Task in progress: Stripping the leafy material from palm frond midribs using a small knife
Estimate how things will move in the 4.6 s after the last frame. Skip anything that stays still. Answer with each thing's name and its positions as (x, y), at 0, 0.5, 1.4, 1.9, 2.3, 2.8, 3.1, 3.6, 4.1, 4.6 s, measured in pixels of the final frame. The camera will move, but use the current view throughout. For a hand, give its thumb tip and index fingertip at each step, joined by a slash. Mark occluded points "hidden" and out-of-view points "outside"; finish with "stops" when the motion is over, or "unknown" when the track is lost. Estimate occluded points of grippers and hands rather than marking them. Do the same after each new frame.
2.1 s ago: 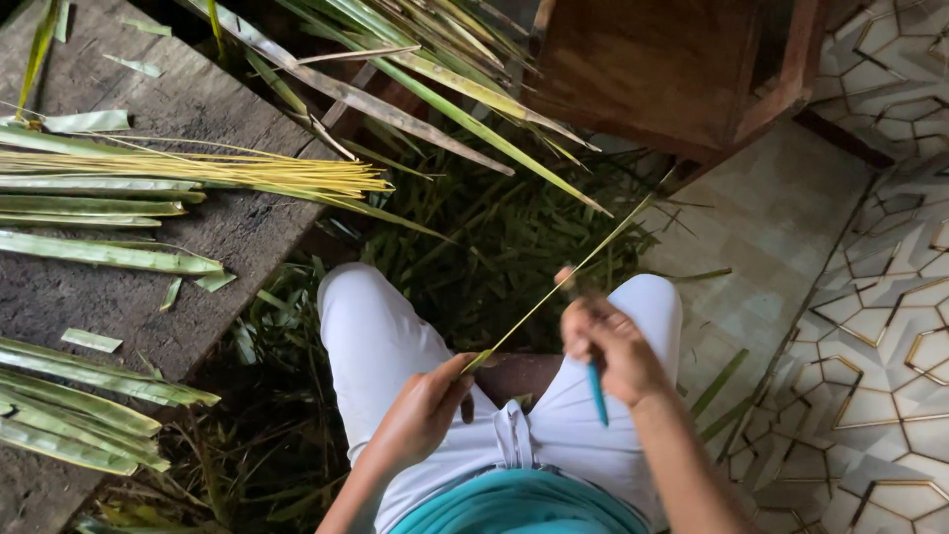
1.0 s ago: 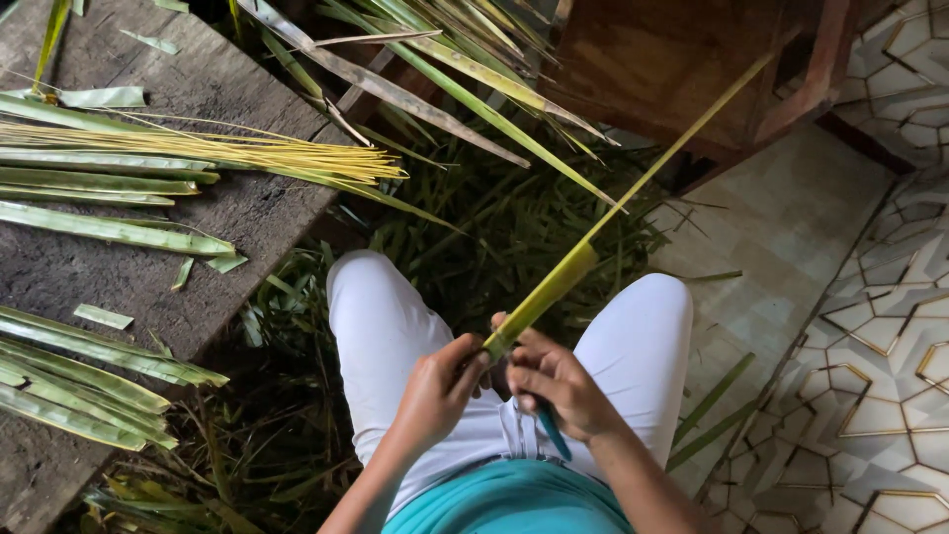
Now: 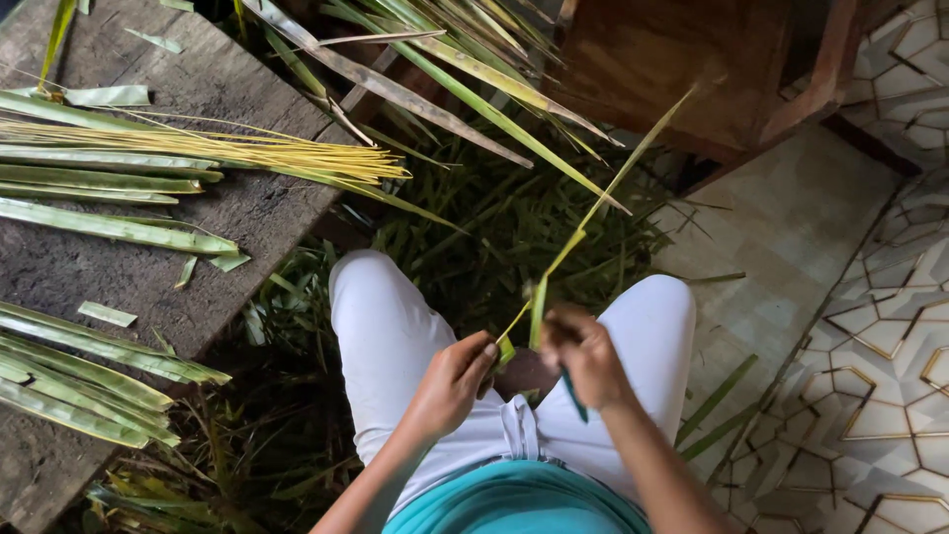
small knife with teal handle: (560, 365) (577, 341) (562, 370) (586, 348) (567, 381) (579, 368) (561, 392) (554, 394) (595, 337) (545, 388)
palm leaflet with thin yellow midrib: (552, 270) (565, 230) (566, 258) (578, 263) (565, 270) (583, 243) (568, 286) (581, 269) (580, 256) (585, 262)
left hand: (498, 350)/(497, 375) (469, 346)/(471, 363) (492, 361)/(491, 366) (493, 366)/(495, 380) (493, 365)/(493, 380) (487, 360)/(489, 348) (494, 361)/(500, 345) (486, 363)/(496, 345) (468, 373)/(482, 363) (480, 352)/(491, 349)
right hand: (546, 338)/(536, 319) (560, 310)/(551, 271) (546, 339)/(530, 293) (573, 317)/(553, 287) (547, 345)/(524, 313) (567, 335)/(549, 292) (541, 358)/(523, 318) (527, 366)/(513, 322) (584, 302)/(566, 267) (521, 362)/(503, 321)

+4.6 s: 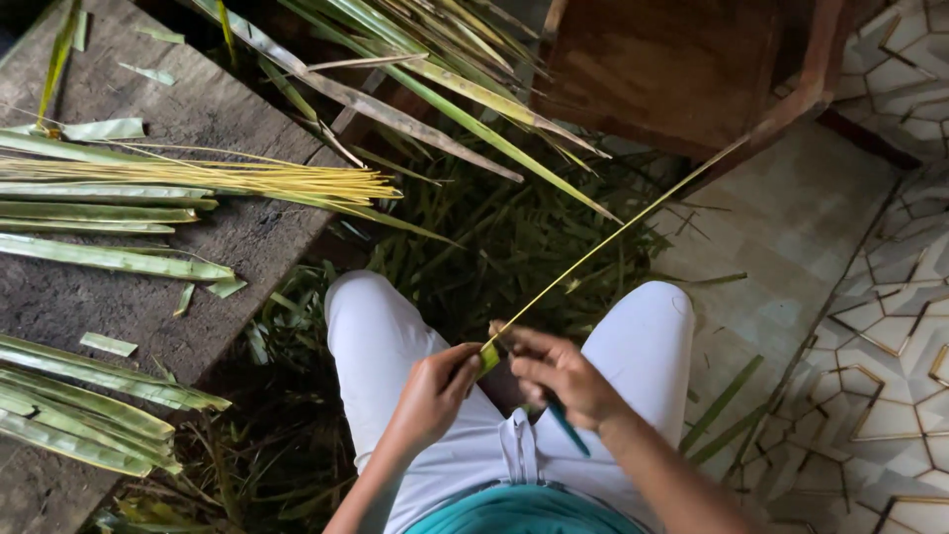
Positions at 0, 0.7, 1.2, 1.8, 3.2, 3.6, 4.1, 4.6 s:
small knife with teal handle: (543, 395) (546, 394) (591, 349) (613, 306) (552, 404) (557, 402) (538, 350) (561, 352)
palm leaflet with thin yellow midrib: (575, 267) (578, 252) (569, 268) (585, 256) (585, 255) (611, 240) (549, 240) (534, 199)
left hand: (475, 362)/(487, 358) (477, 361)/(500, 368) (479, 384)/(493, 372) (469, 375)/(494, 367) (513, 359)/(512, 372) (506, 355)/(506, 381) (484, 352)/(487, 372) (466, 337)/(472, 355)
right hand: (518, 370)/(498, 329) (522, 364)/(504, 331) (573, 312)/(553, 275) (612, 263)/(597, 234) (530, 380)/(514, 339) (536, 389)/(516, 349) (511, 341)/(507, 338) (538, 316)/(529, 277)

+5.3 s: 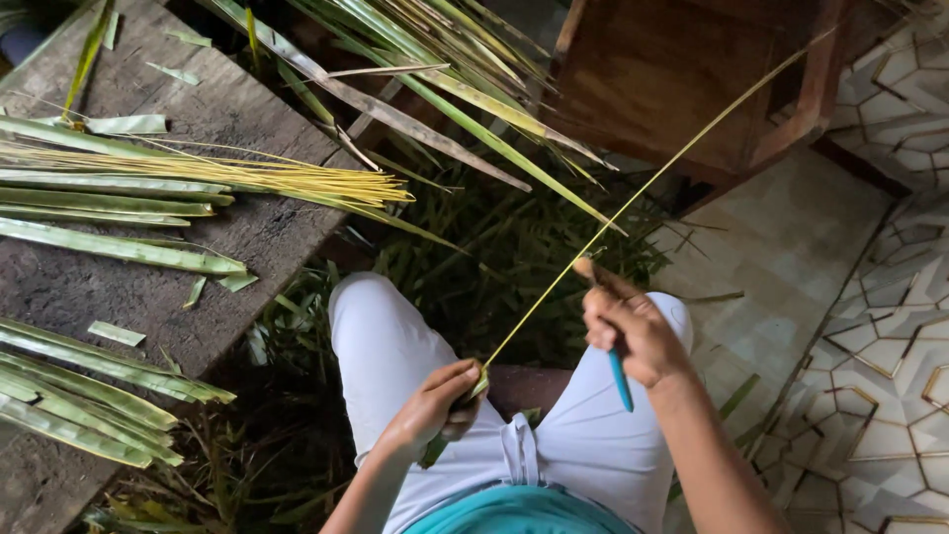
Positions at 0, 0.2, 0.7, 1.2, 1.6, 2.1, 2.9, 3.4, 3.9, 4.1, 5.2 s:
small knife with teal handle: (609, 340) (546, 400) (604, 334) (572, 379) (562, 399) (634, 317) (552, 396) (601, 365) (557, 355) (559, 348) (587, 357)
palm leaflet with thin yellow midrib: (601, 234) (587, 234) (593, 259) (600, 251) (588, 265) (547, 247) (424, 384) (474, 363) (512, 352) (513, 352) (523, 398)
left hand: (473, 369)/(478, 391) (487, 357)/(487, 380) (493, 408)/(485, 394) (485, 385)/(477, 406) (487, 382)/(484, 398) (452, 381)/(466, 389) (488, 357)/(488, 334) (493, 367)/(496, 319) (519, 354)/(528, 336) (516, 361)/(524, 343) unknown
right hand: (600, 301)/(583, 269) (520, 376)/(504, 333) (599, 301)/(585, 265) (559, 342)/(537, 315) (534, 369)/(519, 324) (640, 273)/(623, 248) (542, 368)/(537, 355) (590, 339)/(583, 334) (543, 356)/(539, 311) (547, 346)/(538, 330) (560, 349)/(554, 360)

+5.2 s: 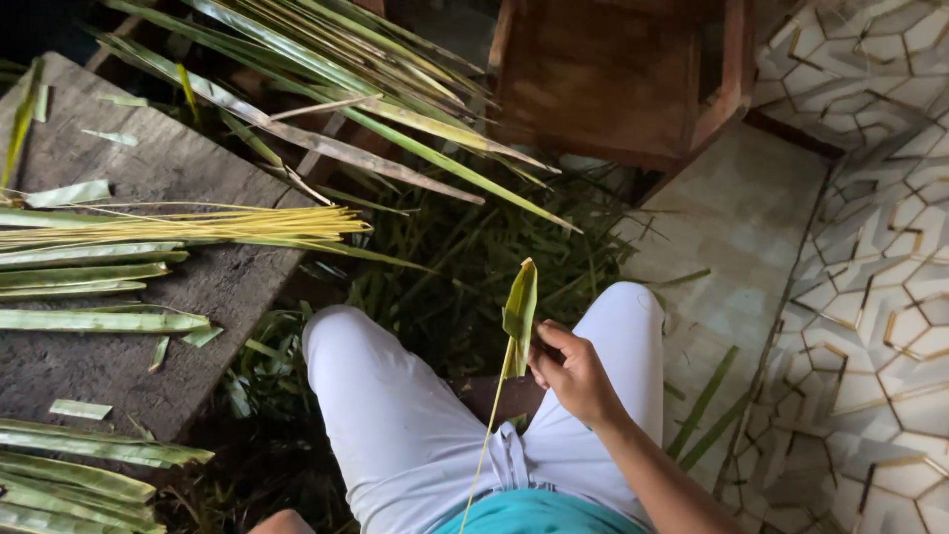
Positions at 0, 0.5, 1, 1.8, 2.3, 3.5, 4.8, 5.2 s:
small knife with teal handle: (552, 353) (548, 351) (552, 338) (528, 326) (519, 297) (491, 377) (516, 376) (533, 320)
palm leaflet with thin yellow midrib: (495, 403) (494, 403) (494, 402) (477, 369) (472, 375) (449, 347) (477, 330) (463, 342)
right hand: (526, 349)/(520, 361) (523, 348)/(517, 357) (526, 340)/(518, 335) (504, 342)/(518, 276) (515, 315)/(502, 262) (470, 345)/(457, 314) (493, 359)/(472, 326) (514, 297)/(494, 269)

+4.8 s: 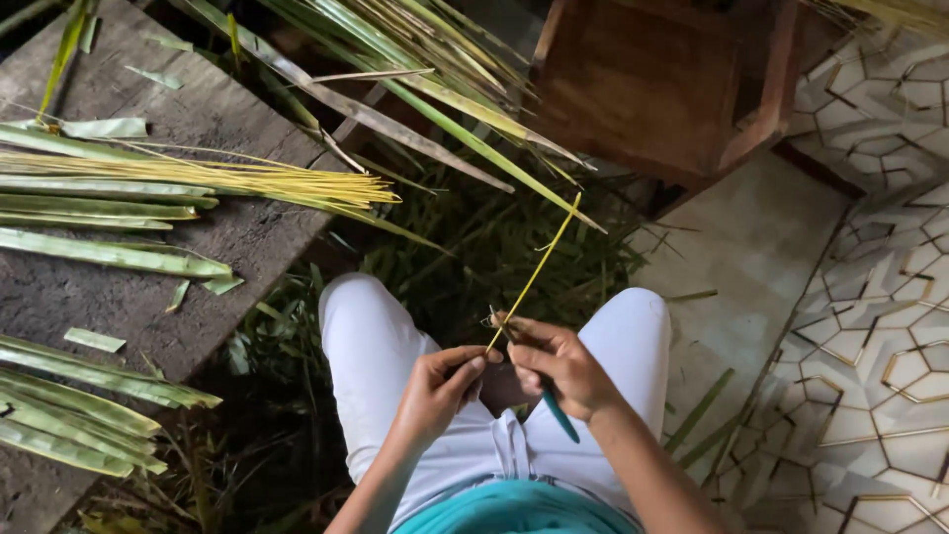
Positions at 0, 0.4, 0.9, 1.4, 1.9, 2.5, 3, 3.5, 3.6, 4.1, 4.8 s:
small knife with teal handle: (535, 377) (561, 324) (568, 348) (590, 304) (546, 359) (563, 312) (524, 396) (585, 330) (594, 317) (550, 387) (545, 401)
palm leaflet with thin yellow midrib: (501, 326) (488, 337) (488, 361) (471, 374) (509, 322) (479, 364) (501, 330) (487, 365) (482, 369) (503, 343) (501, 354)
left hand: (479, 364)/(499, 362) (464, 375)/(482, 369) (470, 390)/(489, 387) (440, 418)/(458, 415) (493, 350)/(501, 339) (452, 409)/(467, 401) (476, 366)/(481, 353) (459, 401)/(472, 389) (453, 408)/(466, 398) (483, 372)/(498, 370) (482, 378)/(499, 379)
right hand: (516, 357)/(497, 322) (545, 299)/(528, 268) (551, 315)/(531, 286) (585, 264)/(575, 239) (529, 330)/(514, 301) (556, 278)/(545, 251) (510, 359)/(495, 324) (576, 298)/(555, 276) (589, 284)/(569, 263) (536, 354)/(516, 324) (531, 368)/(508, 332)

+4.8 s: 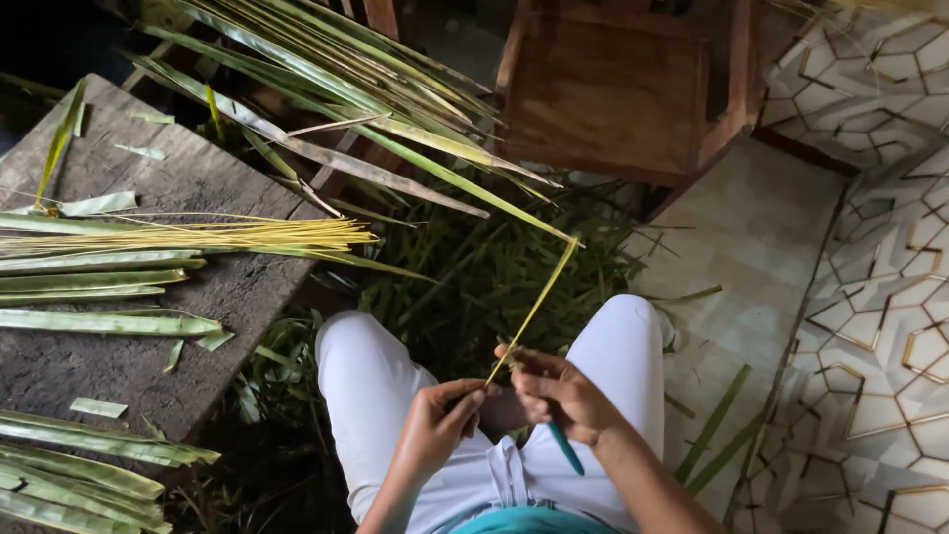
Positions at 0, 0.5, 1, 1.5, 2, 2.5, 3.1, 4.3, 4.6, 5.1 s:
small knife with teal handle: (544, 412) (591, 327) (549, 392) (581, 341) (529, 409) (577, 341) (560, 382) (575, 336) (589, 334) (557, 372)
palm leaflet with thin yellow midrib: (497, 369) (469, 388) (494, 365) (474, 391) (480, 372) (469, 395) (478, 390) (450, 400) (418, 425) (326, 477)
left hand: (480, 395)/(498, 395) (449, 425)/(465, 418) (473, 401)/(482, 389) (448, 430)/(456, 415) (456, 406)/(463, 391) (441, 435)/(453, 419) (453, 423)/(466, 415) (430, 428)/(447, 432) (413, 446)/(431, 437) (468, 378)/(478, 368)
right hand: (527, 381)/(503, 347) (585, 300)/(569, 270) (532, 359)/(511, 330) (572, 305)/(561, 280) (515, 379)/(491, 344) (573, 308)/(552, 281) (543, 356)/(520, 323) (567, 303)/(547, 275) (582, 305)/(569, 268) (549, 335)/(542, 321)

